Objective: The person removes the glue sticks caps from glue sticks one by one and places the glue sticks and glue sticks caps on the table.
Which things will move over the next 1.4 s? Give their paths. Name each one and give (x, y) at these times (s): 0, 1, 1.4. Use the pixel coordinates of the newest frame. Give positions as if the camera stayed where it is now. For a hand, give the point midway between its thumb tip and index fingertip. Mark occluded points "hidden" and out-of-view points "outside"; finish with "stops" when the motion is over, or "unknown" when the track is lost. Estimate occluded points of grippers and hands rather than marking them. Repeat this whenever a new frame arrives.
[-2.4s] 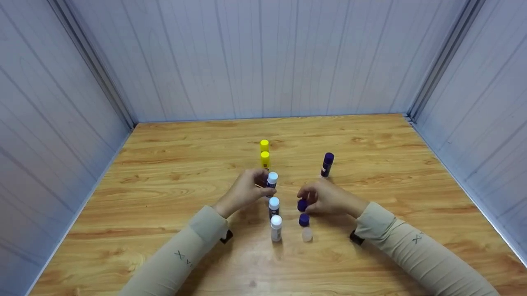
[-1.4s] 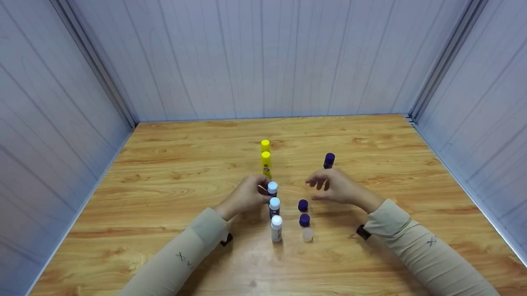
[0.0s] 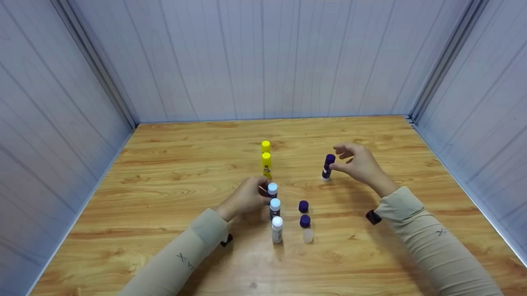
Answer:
purple glue stick: (327, 170) (327, 171) (326, 156)
purple glue stick cap: (330, 159) (331, 159) (333, 148)
left hand: (272, 194) (270, 190) (259, 178)

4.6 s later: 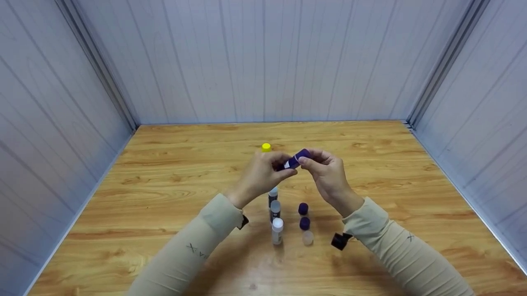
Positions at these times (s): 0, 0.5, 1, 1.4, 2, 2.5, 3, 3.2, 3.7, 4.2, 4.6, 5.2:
purple glue stick: (287, 164) (277, 164) (274, 159) (270, 155) (263, 159) (262, 162) (263, 163) (262, 163) (265, 170) (268, 177) (270, 181) (270, 182)
purple glue stick cap: (303, 155) (322, 140) (315, 149) (310, 164) (304, 183) (302, 191) (301, 195) stops
left hand: (294, 165) (281, 168) (277, 163) (272, 158) (266, 159) (265, 162) (265, 164) (265, 163) (266, 171) (270, 178) (270, 182) (262, 183)
right hand: (298, 154) (316, 140) (310, 149) (305, 163) (300, 182) (298, 190) (298, 196) stops

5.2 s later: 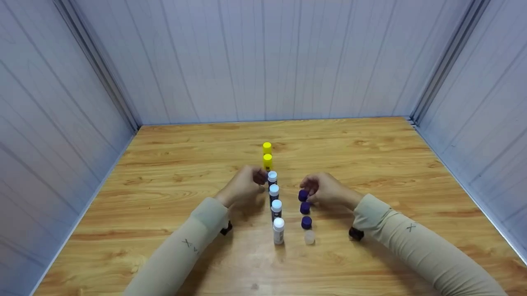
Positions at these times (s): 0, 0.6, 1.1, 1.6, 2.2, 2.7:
yellow glue stick: (268, 168) (268, 168) (268, 168) (267, 169) (257, 170) (249, 158)
yellow glue stick cap: (268, 158) (268, 158) (268, 158) (268, 158) (260, 156) (252, 142)
left hand: (264, 182) (261, 166) (267, 166) (269, 165) (259, 163) (251, 152)
right hand: (302, 194) (302, 178) (300, 173) (301, 172) (306, 160) (309, 141)

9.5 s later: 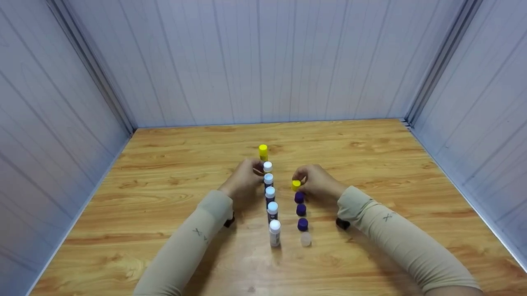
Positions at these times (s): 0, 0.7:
left hand: (265, 173) (256, 160)

